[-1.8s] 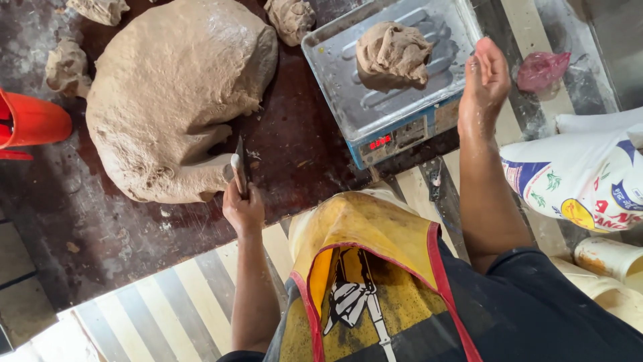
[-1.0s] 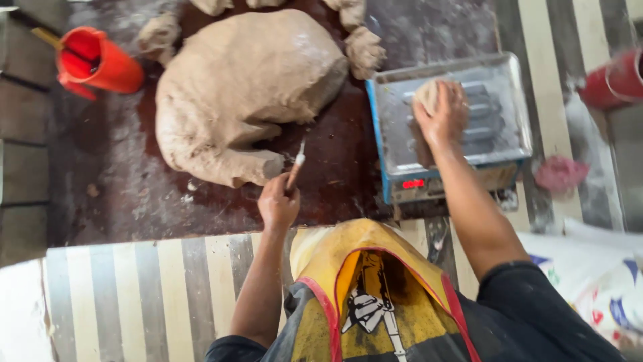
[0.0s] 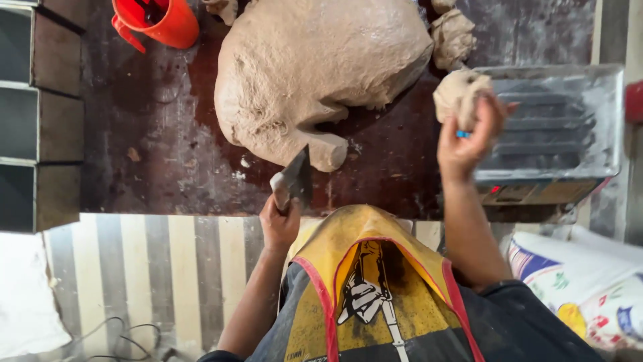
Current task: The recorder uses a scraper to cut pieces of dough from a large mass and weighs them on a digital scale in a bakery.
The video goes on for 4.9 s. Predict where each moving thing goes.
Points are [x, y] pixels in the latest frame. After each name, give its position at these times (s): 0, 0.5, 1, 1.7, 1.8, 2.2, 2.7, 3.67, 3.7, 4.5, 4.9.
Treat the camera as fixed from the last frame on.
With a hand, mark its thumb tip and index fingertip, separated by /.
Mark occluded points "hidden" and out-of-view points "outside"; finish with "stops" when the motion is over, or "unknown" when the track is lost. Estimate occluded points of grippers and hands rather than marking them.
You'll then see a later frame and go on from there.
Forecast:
metal dough scraper: [293, 181] [291, 133] [322, 125] [305, 148] [301, 147] [258, 158] [276, 150] [325, 143] [327, 145] [312, 170] [308, 174]
dough piece: [462, 98] [418, 123] stops
dough piece: hidden [304, 140] [333, 172] [554, 133] stops
left hand: [296, 199]/[292, 195] [278, 163]/[269, 125] [310, 151]/[312, 117] [297, 166]/[290, 144] [292, 167]/[285, 148] [258, 175]/[237, 154] [270, 166]/[258, 142] [318, 155]/[307, 131] [321, 156]/[311, 134] [309, 176]/[303, 162] [304, 178]/[297, 167]
right hand: [451, 111]/[478, 94] [302, 155]/[312, 124] [335, 182]/[350, 158] [417, 161]/[430, 146] [362, 160]/[373, 141] [292, 138]/[296, 114] [297, 142]/[301, 125] [524, 119]/[535, 114] [518, 117]/[534, 111] [572, 208]/[579, 201] [588, 190]/[595, 182]

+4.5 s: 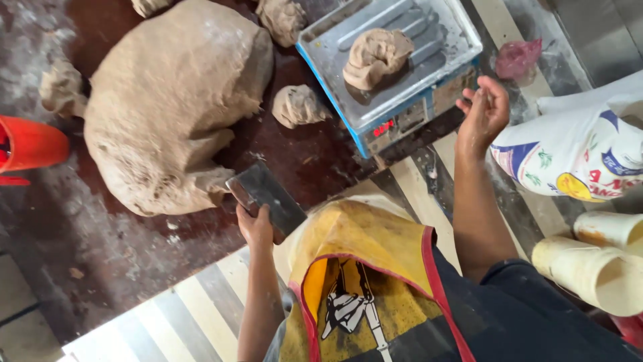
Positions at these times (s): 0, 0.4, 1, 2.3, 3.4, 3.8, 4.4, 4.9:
metal dough scraper: [265, 199] [266, 204] [211, 244] [204, 189] [236, 185] [289, 146] [320, 32] [227, 254]
small dough scrap: hidden hidden hidden hidden hidden hidden [470, 65] [280, 94]
left hand: [266, 206]/[253, 198] [265, 210]/[252, 204] [218, 249]/[200, 248] [210, 205]/[188, 191] [238, 207]/[221, 189] [291, 166]/[270, 143] [323, 47]/[291, 35] [235, 257]/[209, 265]
right hand: [482, 90]/[484, 80] [481, 68]/[482, 58] [259, 174]/[250, 157] [340, 57]/[356, 35] [461, 100]/[471, 89] [408, 82]/[418, 43] [485, 61]/[475, 54] [287, 80]/[265, 80]

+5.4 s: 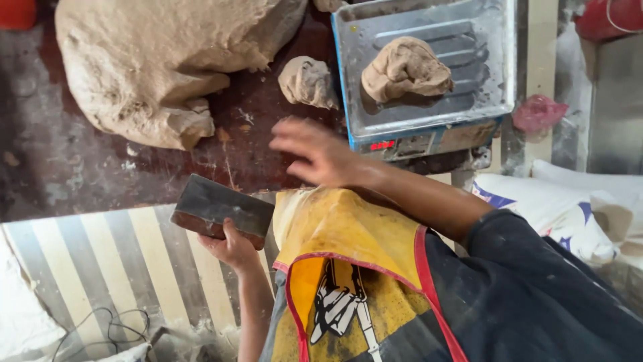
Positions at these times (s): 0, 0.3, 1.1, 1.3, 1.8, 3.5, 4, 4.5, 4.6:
metal dough scraper: [223, 211] [255, 178] [239, 181] [213, 192] [136, 206] hidden hidden [110, 162] [105, 166]
dough piece: [405, 70] [414, 83] [384, 19] outside outside stops
left hand: [227, 219]/[200, 218] [259, 189]/[236, 180] [241, 195]/[222, 185] [217, 207]/[199, 197] [138, 214]/[121, 211] unknown
right hand: [294, 162]/[280, 133] [380, 114]/[424, 60] [361, 37]/outside outside outside outside outside outside outside

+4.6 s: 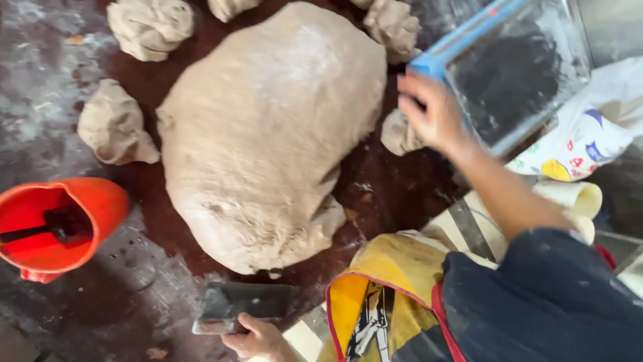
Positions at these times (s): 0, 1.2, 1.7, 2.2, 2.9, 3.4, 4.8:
metal dough scraper: [244, 307] [277, 326] [242, 328] [369, 219] [434, 199] [431, 267] [419, 271]
dough piece: [402, 132] outside hidden hidden hidden hidden hidden
dough piece: hidden hidden hidden hidden hidden [405, 227] [540, 151]
left hand: [245, 311]/[230, 326] [258, 323]/[243, 334] [241, 339]/[222, 343] [367, 242]/[354, 236] [415, 205]/[426, 188] [421, 291]/[412, 255] [418, 281]/[407, 260]
right hand: [396, 104]/[395, 88] outside [375, 71]/[375, 55] [394, 130]/[390, 96] [434, 250]/[438, 227] [416, 255]/[420, 228] [427, 229]/[425, 213]

